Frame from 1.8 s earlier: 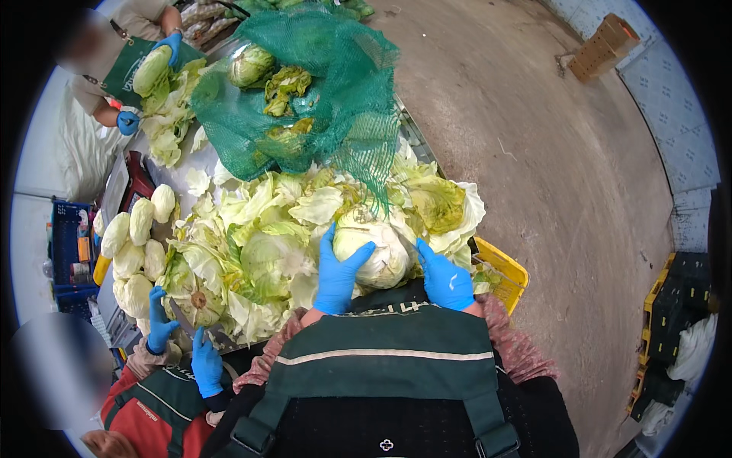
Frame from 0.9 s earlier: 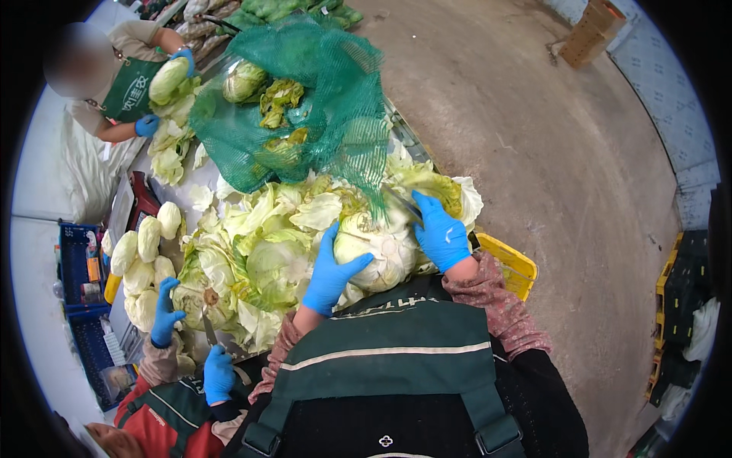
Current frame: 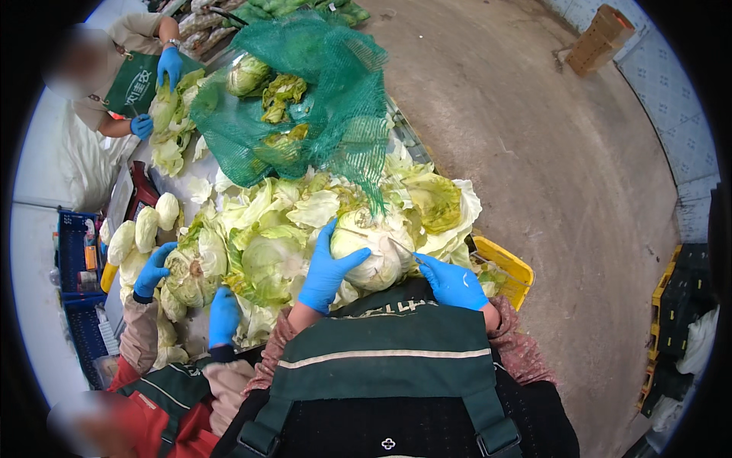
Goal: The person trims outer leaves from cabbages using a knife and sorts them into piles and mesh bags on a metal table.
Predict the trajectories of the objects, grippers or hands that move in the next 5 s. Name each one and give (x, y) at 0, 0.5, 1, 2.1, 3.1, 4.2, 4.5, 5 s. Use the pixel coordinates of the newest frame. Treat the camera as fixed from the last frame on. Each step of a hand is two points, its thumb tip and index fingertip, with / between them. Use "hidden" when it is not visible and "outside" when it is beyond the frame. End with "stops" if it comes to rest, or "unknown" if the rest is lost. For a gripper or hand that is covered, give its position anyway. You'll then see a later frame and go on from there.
pale green cabbage head: (373, 247) (373, 249) (357, 251) (333, 241) (351, 217) (360, 228) (358, 233) (346, 253)
small steel knife: (406, 251) (421, 261) (426, 219) (431, 170) (380, 219) (424, 150) (401, 171) (420, 172)
left hand: (366, 253)/(337, 222) (370, 254)/(339, 222) (323, 263)/(326, 225) (339, 253)/(297, 223) (372, 240)/(322, 201) (377, 263)/(340, 206) (375, 244)/(336, 215) (358, 277)/(324, 233)
right hand: (422, 269)/(416, 254) (426, 262)/(428, 258) (425, 232)/(430, 232) (403, 192)/(410, 198) (378, 245)/(369, 196) (406, 175)/(410, 174) (387, 195)/(388, 187) (409, 213)/(423, 173)

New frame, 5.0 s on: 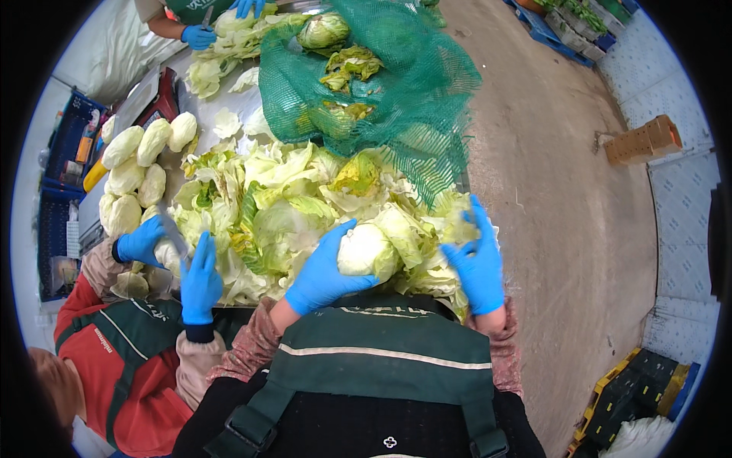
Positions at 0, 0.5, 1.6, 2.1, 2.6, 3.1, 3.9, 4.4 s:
pale green cabbage head: (368, 252) (350, 251) (418, 250) (419, 247) (409, 254) (379, 234) (405, 234) (406, 241)
small steel knife: (468, 206) (472, 213) (441, 269) (442, 255) (447, 240) (465, 222) (431, 235) (457, 229)
left hand: (373, 281)/(352, 224) (341, 273)/(325, 229) (411, 237)/(400, 216) (413, 248)/(402, 212) (383, 247)/(387, 215) (344, 230)/(358, 217) (402, 248)/(379, 220) (389, 250)/(377, 218)
right hand: (444, 239)/(469, 208) (457, 231)/(479, 213) (440, 282)/(470, 258) (444, 262)/(464, 241) (428, 256)/(462, 224) (452, 219)/(466, 210) (432, 243)/(454, 228) (450, 236)/(465, 224)

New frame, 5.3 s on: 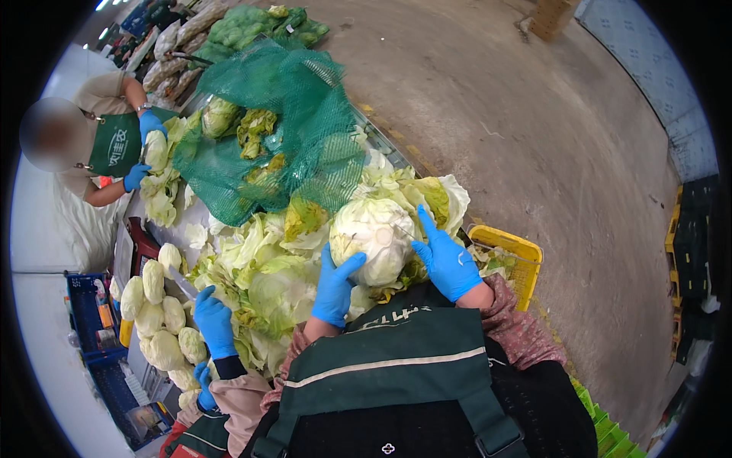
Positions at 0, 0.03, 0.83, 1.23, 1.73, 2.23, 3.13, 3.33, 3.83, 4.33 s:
pale green cabbage head: (373, 240) (372, 241) (367, 250) (357, 243) (353, 248) (333, 252) (353, 245) (358, 249) (361, 254) (354, 258)
small steel knife: (412, 236) (410, 237) (417, 214) (392, 205) (421, 162) (463, 178) (349, 254) (389, 212) (394, 206) (413, 178)
left hand: (361, 255)/(345, 233) (362, 255)/(346, 233) (342, 274)/(340, 240) (330, 252)/(324, 221) (370, 269)/(326, 233) (336, 267)/(315, 229) (368, 274)/(339, 224) (375, 276)/(342, 223) (375, 285)/(342, 230) (372, 291)/(340, 239)
right hand: (414, 246)/(423, 208) (414, 247)/(421, 210) (401, 223)/(416, 213) (373, 228)/(389, 225) (405, 175)/(419, 171) (433, 187)/(445, 180) (352, 265)/(338, 244) (366, 217)/(368, 214) (369, 221)/(366, 218) (388, 200)/(387, 201)

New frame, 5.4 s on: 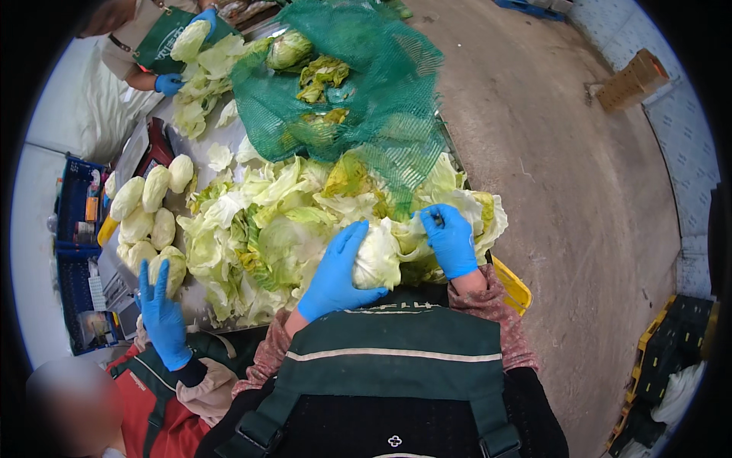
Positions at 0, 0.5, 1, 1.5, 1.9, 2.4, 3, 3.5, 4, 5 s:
pale green cabbage head: (375, 256) (353, 233) (377, 232) (384, 234) (391, 240) (391, 246) (407, 233) (404, 234) (403, 232) (389, 229)
small steel knife: (438, 219) (377, 207) (452, 189) (414, 209) (431, 220) (450, 234) (453, 257) (431, 248) (424, 231) (440, 244)
left hand: (380, 288)/(363, 224) (377, 262)/(346, 218) (387, 268)/(371, 212) (402, 261)/(379, 202) (398, 277)/(375, 218) (365, 227)/(382, 229) (395, 238)/(389, 217) (398, 247)/(375, 214) (404, 242)/(376, 215) (373, 239)/(362, 201)
right hand: (422, 217)/(427, 214) (369, 249)/(379, 205) (436, 196)/(449, 180) (407, 218)/(411, 190) (402, 252)/(415, 216) (435, 241)/(450, 215) (444, 275)/(464, 240) (441, 271)/(447, 232) (437, 255)/(441, 219) (430, 257)/(453, 213)

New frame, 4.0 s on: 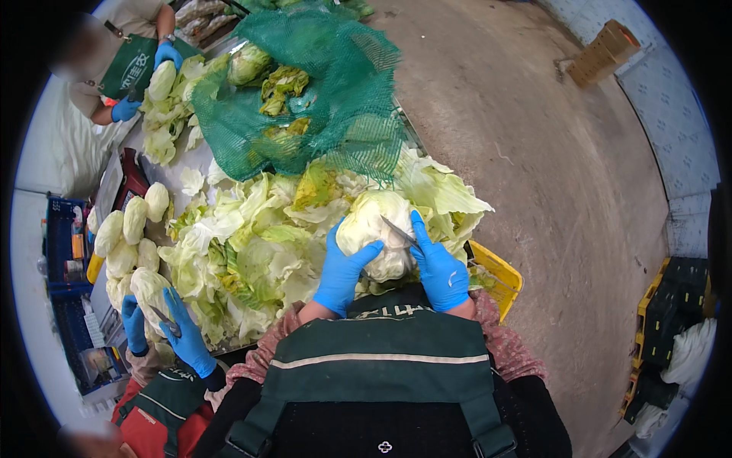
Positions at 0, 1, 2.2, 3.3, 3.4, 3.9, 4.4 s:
pale green cabbage head: (377, 235) (362, 235) (374, 230) (346, 257) (347, 253) (347, 266) (349, 266)
small steel knife: (399, 231) (415, 244) (403, 236) (386, 202) (385, 199) (418, 220) (446, 196)
left hand: (379, 246)/(350, 221) (346, 247)/(333, 209) (373, 245)/(344, 232) (291, 254)/(322, 231) (289, 247)/(323, 221) (315, 263)/(331, 216) (332, 272)/(331, 217)
right hand: (415, 253)/(414, 218) (406, 258)/(425, 210) (405, 254)/(424, 217) (383, 232)/(392, 217) (391, 230)/(399, 213) (400, 245)/(402, 224) (420, 210)/(428, 195)

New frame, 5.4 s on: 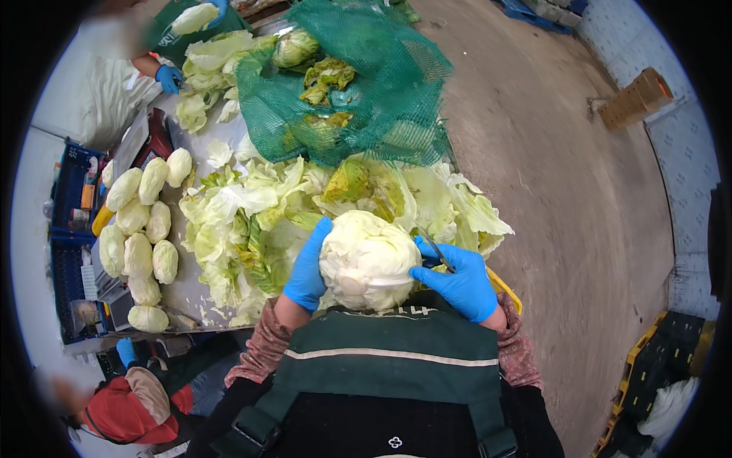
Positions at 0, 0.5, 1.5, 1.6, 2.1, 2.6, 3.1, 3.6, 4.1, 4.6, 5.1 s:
pale green cabbage head: (368, 260) (369, 249) (371, 250) (371, 243) (371, 247) (346, 256) (380, 228) (395, 224) (395, 220) (391, 223) (339, 240)
small steel knife: (436, 251) (463, 215) (477, 216) (431, 232) (439, 226) (436, 222) (445, 212) (436, 241) (425, 231) (450, 214) (442, 206)
left hand: (320, 219)/(355, 220) (317, 215)/(359, 209) (337, 250)/(346, 228) (336, 243)/(346, 225) (341, 247)/(344, 226) (324, 235)/(355, 229) (354, 226)/(354, 204) (383, 223)/(366, 203) (386, 217)/(369, 199) (378, 224)/(363, 205) (306, 224)/(339, 214)
right hand: (414, 272)/(419, 248) (428, 244)/(434, 225) (441, 233)/(452, 227) (409, 265)/(426, 251) (418, 254)/(427, 249) (425, 244)/(434, 239) (440, 232)/(464, 200) (428, 262)/(445, 225) (432, 252)/(440, 216) (445, 229)/(454, 207) (432, 230)/(448, 210)

